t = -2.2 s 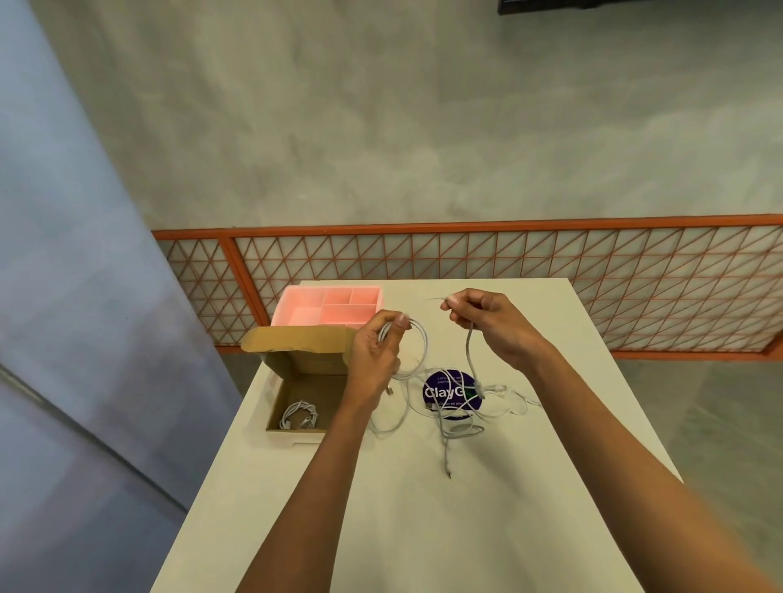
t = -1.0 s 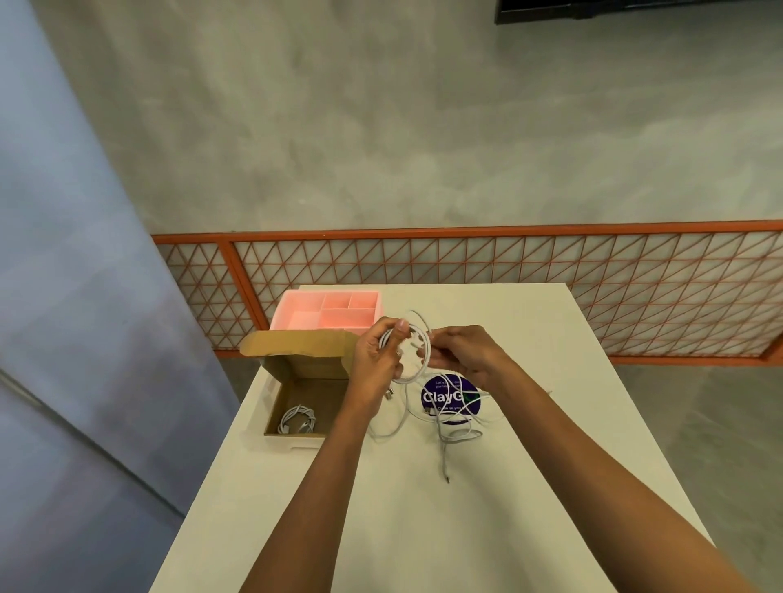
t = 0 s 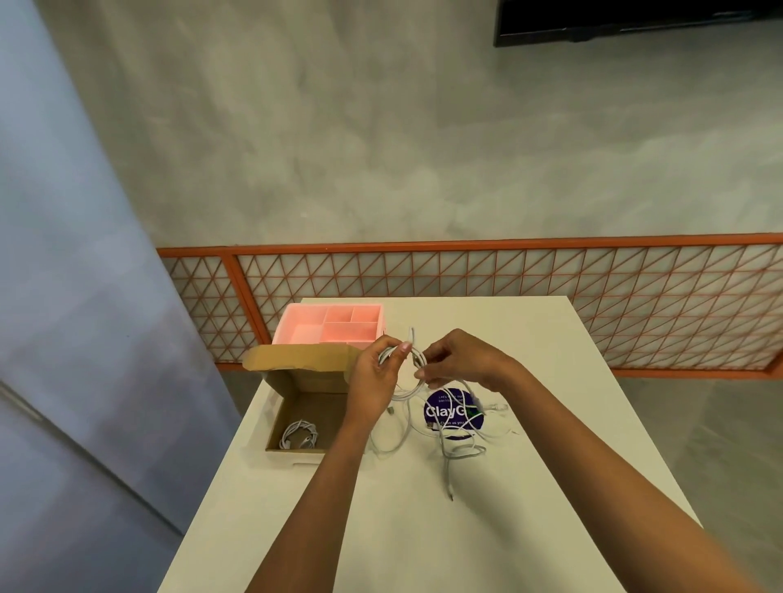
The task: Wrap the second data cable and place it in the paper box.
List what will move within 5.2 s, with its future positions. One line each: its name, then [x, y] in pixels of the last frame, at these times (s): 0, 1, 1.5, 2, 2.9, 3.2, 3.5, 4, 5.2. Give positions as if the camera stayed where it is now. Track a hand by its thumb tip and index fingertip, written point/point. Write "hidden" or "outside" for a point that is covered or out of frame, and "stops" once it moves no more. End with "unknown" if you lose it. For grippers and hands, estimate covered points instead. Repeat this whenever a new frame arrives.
left hand: [408, 341]/[410, 351] [399, 336]/[402, 347] [391, 330]/[397, 341] [393, 339]/[399, 352] [421, 339]/[424, 336] [420, 339]/[424, 332] [411, 339]/[412, 337] [398, 333]/[398, 330] [383, 334]/[396, 337]
right hand: [416, 375]/[417, 371] [413, 371]/[403, 375] [441, 325]/[428, 341] [454, 318]/[440, 330] [459, 307]/[450, 308] [431, 336]/[421, 337] [420, 339]/[403, 351] [416, 346]/[423, 350] [455, 313]/[448, 328]

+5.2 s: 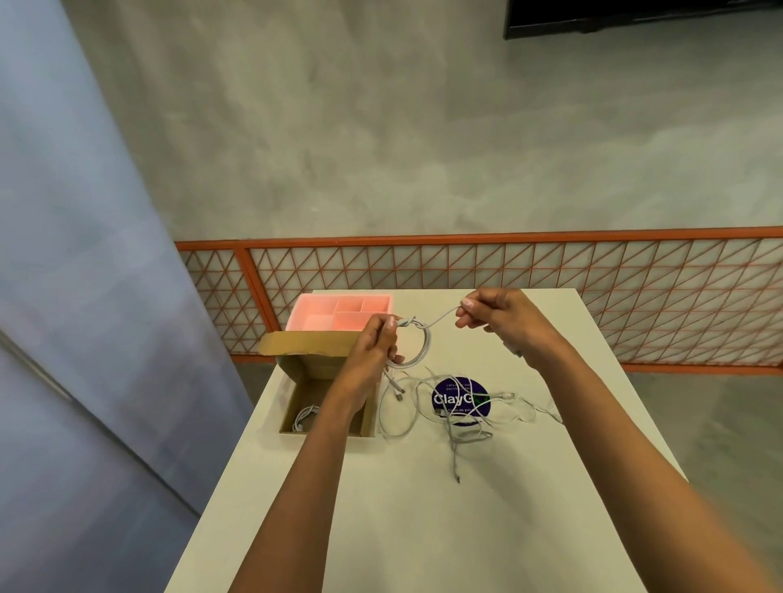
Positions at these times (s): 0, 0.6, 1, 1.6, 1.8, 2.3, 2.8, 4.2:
white data cable: [416, 337] [414, 337] [412, 335] [407, 335] [402, 333] [390, 334] [387, 331] [403, 338]
left hand: [393, 320]/[406, 323] [422, 325]/[418, 312] [423, 318]/[420, 308] [413, 316]/[408, 307] [409, 313]/[403, 304] [390, 312]/[383, 309] [388, 313]/[381, 307] [418, 322]/[414, 314]
right hand: [463, 299]/[456, 314] [466, 295]/[458, 302] [457, 294]/[448, 299] [422, 315]/[410, 323] [412, 330]/[408, 325] [409, 327]/[406, 332] [432, 311]/[426, 324] [442, 317]/[431, 316]

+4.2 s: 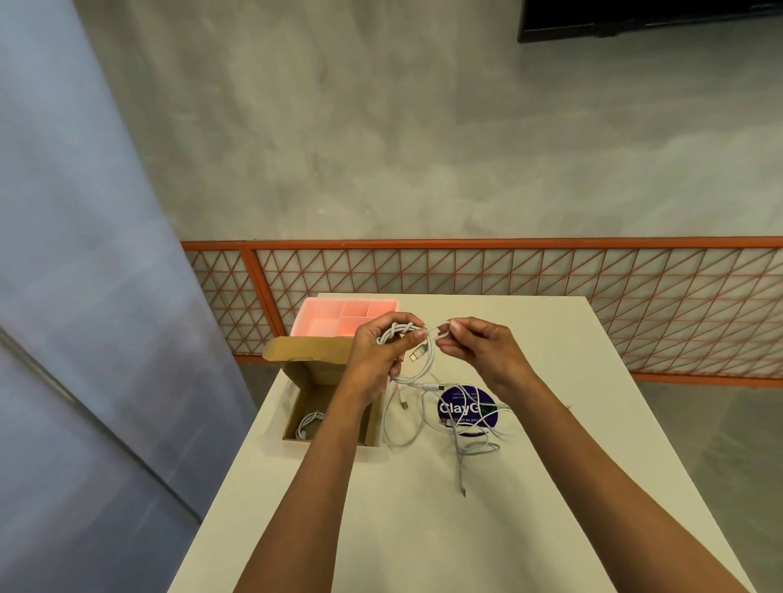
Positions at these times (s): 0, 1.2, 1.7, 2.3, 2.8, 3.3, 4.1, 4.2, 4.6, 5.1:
white data cable: [411, 348] [410, 356] [411, 361] [405, 350] [409, 349] [424, 340] stops
right hand: [451, 327]/[440, 326] [423, 369]/[430, 370] [440, 359]/[430, 364] [445, 356]/[434, 361] [420, 351]/[425, 367] [435, 342]/[429, 348] [433, 345]/[433, 354] [432, 349]/[432, 357] [436, 349]/[437, 337] [431, 340]/[430, 353]

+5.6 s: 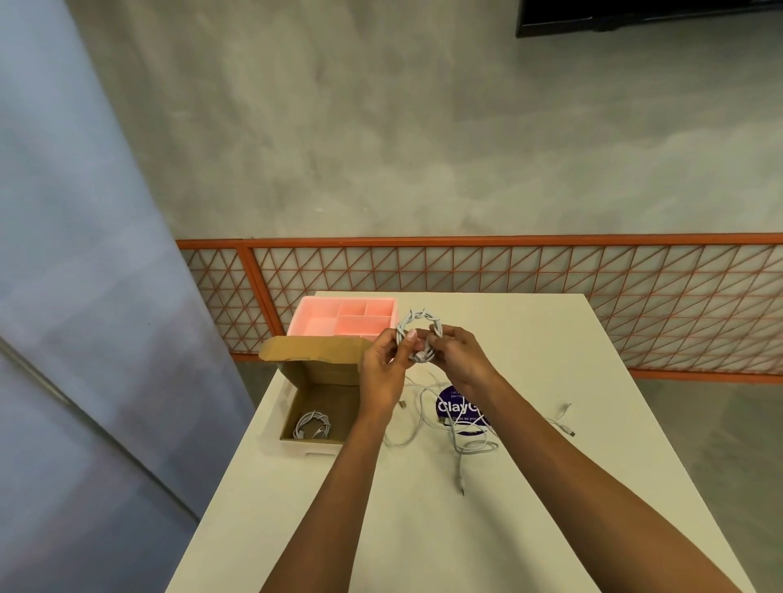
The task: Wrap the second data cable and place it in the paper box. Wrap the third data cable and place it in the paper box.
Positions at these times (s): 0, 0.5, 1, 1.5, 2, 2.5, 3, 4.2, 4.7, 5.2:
white data cable: [420, 335] [414, 335] [409, 339] [414, 342] [410, 365] [370, 422] [335, 402] [337, 419] stops
white data cable: [447, 421] [447, 421] [447, 421] [447, 421] [447, 421] [447, 421] [447, 421] [447, 421] [447, 421] [464, 423]
left hand: [413, 332]/[417, 324] [402, 332]/[412, 332] [391, 334]/[403, 334] [402, 335]/[413, 335] [392, 359]/[405, 356] [355, 417]/[354, 414] [326, 396]/[322, 394] [372, 397]/[372, 406] [398, 414]/[392, 378] [424, 385]/[418, 398]
right hand: [429, 339]/[424, 335] [427, 337]/[424, 331] [430, 336]/[425, 335] [433, 339]/[433, 337] [424, 360]/[427, 359] [387, 429]/[392, 425] [358, 397]/[352, 402] [411, 408]/[407, 417] [468, 410]/[467, 419] [480, 409]/[474, 407]

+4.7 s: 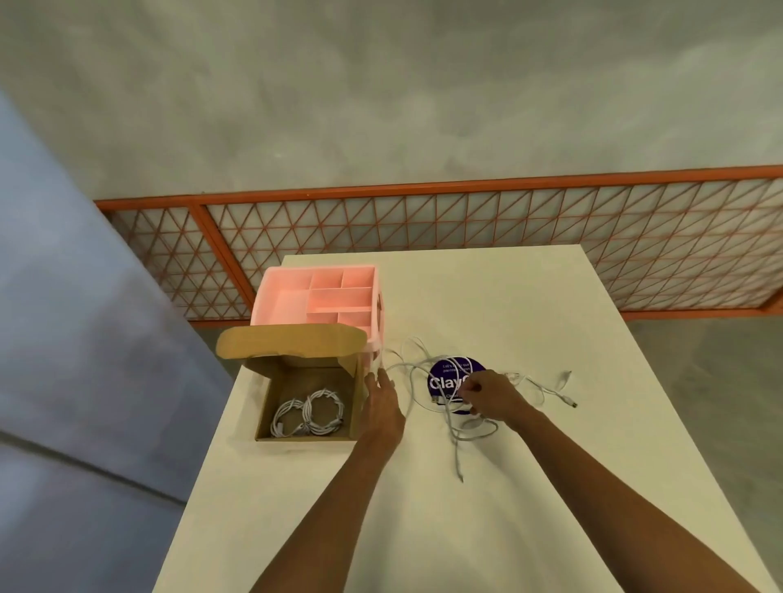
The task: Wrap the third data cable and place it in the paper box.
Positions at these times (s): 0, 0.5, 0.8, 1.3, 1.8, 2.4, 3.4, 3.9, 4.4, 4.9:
white data cable: [443, 403] [462, 405] [455, 378] [500, 322] [555, 373] [523, 299] [531, 374] [478, 441] [496, 392] [490, 391]
left hand: [389, 400]/[380, 361] [417, 369]/[411, 382] [434, 338]/[431, 339] [441, 349]/[450, 356] [466, 338]/[463, 355] [428, 378]/[431, 407] [412, 341]/[435, 357] [399, 323]/[419, 309] [424, 332]/[456, 359] [418, 330]/[426, 365]
right hand: [467, 392]/[466, 402] [480, 391]/[474, 389] [465, 360]/[466, 371] [496, 270]/[480, 284] [502, 303]/[497, 362] [538, 285]/[537, 322] [497, 306]/[486, 326] [420, 390]/[431, 414] [435, 315]/[441, 323] [434, 314]/[448, 346]

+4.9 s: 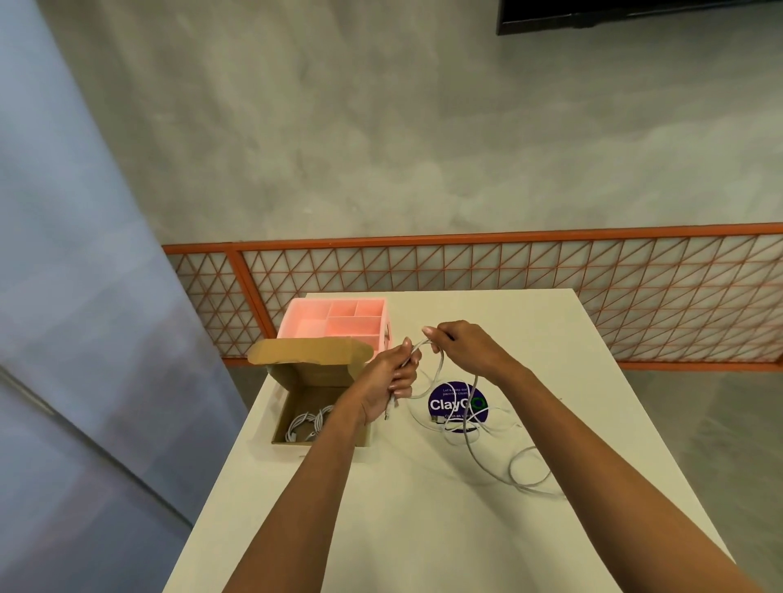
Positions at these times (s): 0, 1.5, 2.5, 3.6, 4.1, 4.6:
white data cable: [471, 391] [458, 377] [433, 375] [436, 348] [439, 352] [442, 366]
left hand: [411, 337]/[416, 364] [394, 322]/[422, 311] [388, 317]/[392, 302] [418, 336]/[449, 336] [421, 329]/[419, 349] [403, 326]/[412, 346]
right hand: [424, 324]/[435, 352] [444, 338]/[435, 354] [418, 369]/[432, 397] [425, 311]/[440, 321] [429, 307]/[432, 338] [428, 321]/[437, 348]

